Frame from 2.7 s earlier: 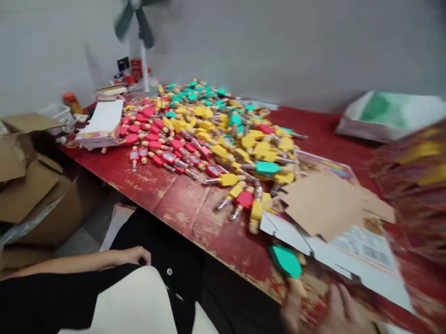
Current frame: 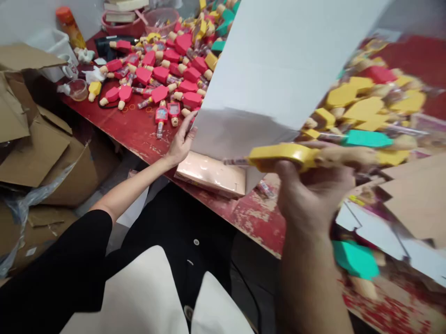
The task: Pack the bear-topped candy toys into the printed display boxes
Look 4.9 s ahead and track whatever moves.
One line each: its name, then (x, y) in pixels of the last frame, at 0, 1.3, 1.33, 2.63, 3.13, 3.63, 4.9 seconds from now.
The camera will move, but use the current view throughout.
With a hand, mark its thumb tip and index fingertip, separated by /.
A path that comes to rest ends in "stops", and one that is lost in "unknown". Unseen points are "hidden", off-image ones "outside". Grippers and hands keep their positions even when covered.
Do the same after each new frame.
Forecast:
printed display box with white lid: (240, 121) (282, 112) (279, 110) (245, 136) (257, 123) (263, 125) (256, 114)
yellow bear-topped candy toy: (282, 157) hidden hidden (216, 143) (218, 148) stops
left hand: (195, 131)/(197, 112) (228, 111)/(215, 114) (228, 109)/(215, 114) (219, 124)/(228, 124) (228, 128)/(221, 134) (231, 123)/(224, 129) (247, 202)/(243, 187)

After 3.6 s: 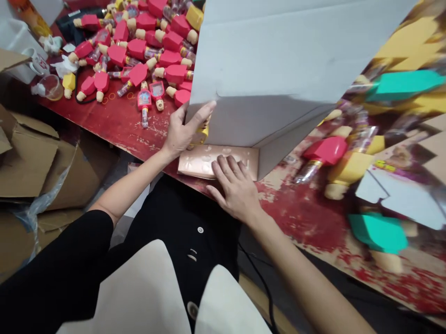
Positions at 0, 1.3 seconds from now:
printed display box with white lid: (251, 97) (242, 83)
left hand: (215, 99)/(210, 107) (246, 188)/(241, 171)
right hand: (214, 183)/(217, 155) (256, 210)/(270, 180)

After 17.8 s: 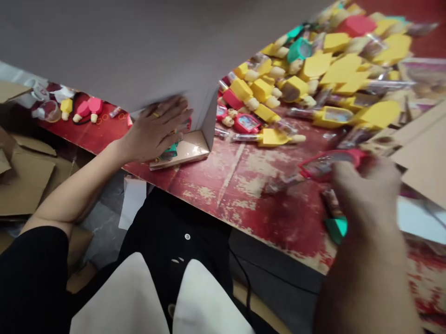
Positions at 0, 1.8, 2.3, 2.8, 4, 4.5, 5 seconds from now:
printed display box with white lid: (183, 97) (178, 97) (174, 93) (164, 83) (171, 87) (174, 84) (172, 84)
red bear-topped candy toy: hidden (273, 142) (183, 142) stops
yellow bear-topped candy toy: hidden hidden hidden (283, 145) (196, 125) (206, 111) (204, 107)
left hand: (183, 138)/(193, 112) (182, 134)/(193, 111) (183, 132)/(189, 110) (165, 104)/(173, 72) (142, 79)/(145, 101) (140, 82)/(145, 101) (117, 84)/(130, 77)

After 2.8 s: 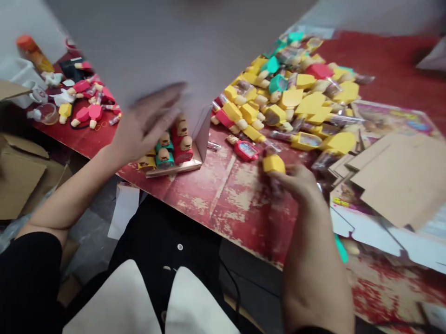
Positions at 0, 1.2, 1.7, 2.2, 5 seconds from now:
yellow bear-topped candy toy: (273, 166) (201, 142) (209, 130) stops
left hand: (175, 121)/(182, 94) (150, 94)/(151, 114) (148, 97)/(151, 114) (129, 98)/(140, 92) (201, 134)/(219, 130)
right hand: (268, 168)/(279, 174) (198, 151)/(205, 144) (198, 145)/(204, 137) (256, 125)/(265, 131) (189, 157)/(191, 159)

